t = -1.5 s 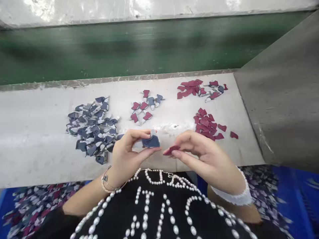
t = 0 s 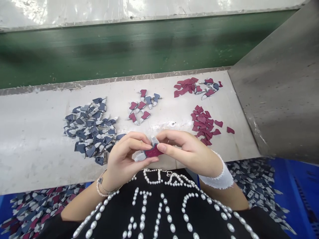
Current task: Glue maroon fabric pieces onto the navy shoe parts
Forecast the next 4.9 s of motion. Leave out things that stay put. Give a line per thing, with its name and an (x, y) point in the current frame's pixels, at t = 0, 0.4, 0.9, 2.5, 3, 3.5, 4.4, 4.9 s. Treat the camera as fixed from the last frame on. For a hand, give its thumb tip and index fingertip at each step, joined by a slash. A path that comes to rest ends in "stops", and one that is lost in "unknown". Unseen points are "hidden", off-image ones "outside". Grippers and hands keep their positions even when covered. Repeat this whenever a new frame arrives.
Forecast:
navy and grey shoe part: (151, 147) (154, 149) (153, 145) hidden hidden (137, 95) stops
clear plastic glue bottle: (169, 125) (169, 125) (169, 125) (168, 126) hidden hidden (190, 143) (184, 146)
left hand: (156, 158)/(151, 149) (156, 161)/(152, 153) (154, 153)/(152, 142) (109, 106)/(106, 102) (113, 108)/(111, 107) (110, 102)/(107, 105) (158, 145)/(150, 126) (161, 151)/(151, 133)
right hand: (156, 145)/(156, 151) (157, 149)/(156, 154) (158, 152)/(157, 151) (166, 131)/(163, 124) (157, 96)/(154, 92) unknown

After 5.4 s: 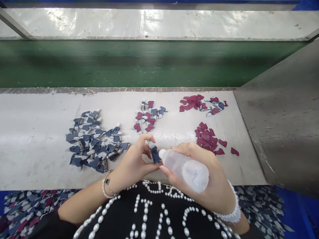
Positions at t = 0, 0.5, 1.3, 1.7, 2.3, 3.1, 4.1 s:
clear plastic glue bottle: (185, 169) (189, 171) (190, 174) (187, 176) (190, 182) (191, 180) (207, 162)
left hand: (160, 164)/(155, 144) (161, 164)/(156, 147) (161, 163)/(156, 144) (157, 163)/(156, 145) (160, 165)/(157, 143) (159, 158)/(154, 144) (165, 164)/(149, 146)
right hand: (163, 167)/(171, 163) (166, 170)/(174, 164) (164, 169)/(176, 165) (162, 174)/(172, 167) (163, 180)/(177, 176) (166, 177)/(177, 175) (181, 168)/(189, 149)

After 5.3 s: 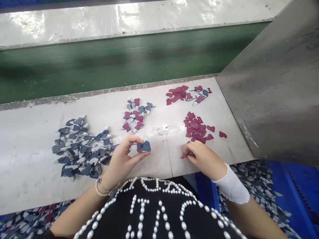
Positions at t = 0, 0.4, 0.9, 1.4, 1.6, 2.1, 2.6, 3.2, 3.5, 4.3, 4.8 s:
clear plastic glue bottle: (164, 129) (164, 129) (164, 129) (164, 126) (181, 128) (181, 147) (179, 150) (197, 146) (190, 135) (159, 129) (159, 129)
navy and grey shoe part: (144, 147) (147, 149) (146, 146) (143, 149) (140, 149) (146, 150) (149, 154) (147, 156) (145, 158) (144, 148) (149, 143)
maroon fabric piece: (184, 155) (169, 156) (165, 154) (169, 144) (169, 144) (169, 144) (169, 144) (169, 144) (169, 144) (173, 144) (164, 147)
left hand: (147, 151)/(143, 143) (150, 156)/(145, 147) (150, 153)/(143, 146) (149, 158)/(140, 148) (145, 157)/(140, 146) (149, 159)/(148, 147) (152, 163)/(151, 151) (150, 166)/(148, 153) (149, 168)/(144, 154) (147, 153)/(142, 147) (152, 147)/(147, 144)
right hand: (189, 154)/(186, 157) (172, 156)/(169, 156) (166, 152)/(168, 153) (162, 132)/(161, 124) (179, 134)/(181, 121) (178, 154)/(182, 139) (173, 156)/(178, 144) (190, 157)/(195, 140) (184, 143)/(193, 129) (170, 144)/(173, 139) (163, 145)/(162, 144)

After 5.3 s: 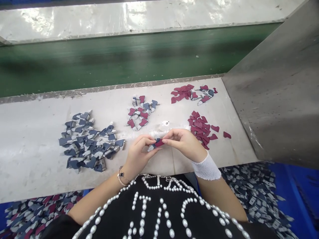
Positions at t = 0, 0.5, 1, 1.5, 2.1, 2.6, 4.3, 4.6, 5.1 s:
clear plastic glue bottle: (164, 125) (164, 125) (164, 125) (164, 125) (164, 125) (164, 125) (177, 133) (170, 148) (166, 146)
navy and grey shoe part: (155, 143) (155, 143) (155, 146) (157, 147) (156, 149) (156, 143) (160, 111) stops
maroon fabric piece: (159, 143) (157, 146) (156, 150) (157, 152) (157, 153) (156, 147) (161, 109) stops
navy and grey shoe part: hidden hidden hidden hidden hidden hidden (133, 139) (141, 142) (148, 141)
left hand: (160, 147)/(156, 144) (160, 150)/(155, 147) (160, 154)/(155, 150) (161, 156)/(155, 151) (157, 152)/(157, 147) (155, 145)/(153, 139) (129, 132)/(135, 130) (135, 135)/(140, 131) (151, 144)/(151, 138)
right hand: (161, 140)/(163, 142) (159, 142)/(159, 140) (159, 145)/(157, 148) (160, 146)/(161, 150) (163, 151)/(154, 150) (164, 149)/(161, 141) (176, 134)/(165, 124) (171, 146)/(162, 137) (164, 149)/(162, 136)

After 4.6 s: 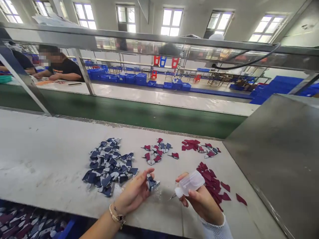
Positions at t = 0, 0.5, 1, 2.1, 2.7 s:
clear plastic glue bottle: (190, 184) (186, 180) (200, 181) (208, 195) (191, 217)
navy and grey shoe part: (152, 183) (159, 186) (161, 190) (154, 190) (165, 213)
left hand: (148, 171)/(153, 170) (162, 190)/(162, 184) (167, 196)/(161, 181) (158, 198)/(151, 180) (172, 228)/(162, 198)
right hand: (189, 188)/(177, 180) (182, 191)/(178, 179) (195, 192)/(192, 183) (225, 205)/(205, 193) (178, 229)/(188, 214)

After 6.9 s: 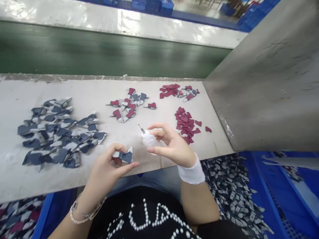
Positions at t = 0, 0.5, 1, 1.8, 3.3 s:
clear plastic glue bottle: (149, 139) (145, 128) stops
navy and grey shoe part: (126, 157) (131, 150) (136, 153) (140, 155) (146, 167)
maroon fabric piece: hidden hidden hidden (142, 161) (145, 178)
left hand: (138, 160)/(125, 154) (135, 153)/(129, 149) (139, 156)/(135, 152) (141, 161)/(138, 157) (146, 182)/(143, 174)
right hand: (148, 146)/(149, 129) (171, 123)/(172, 118) (175, 128)/(172, 129) (146, 159)/(150, 161) (151, 170)/(149, 175)

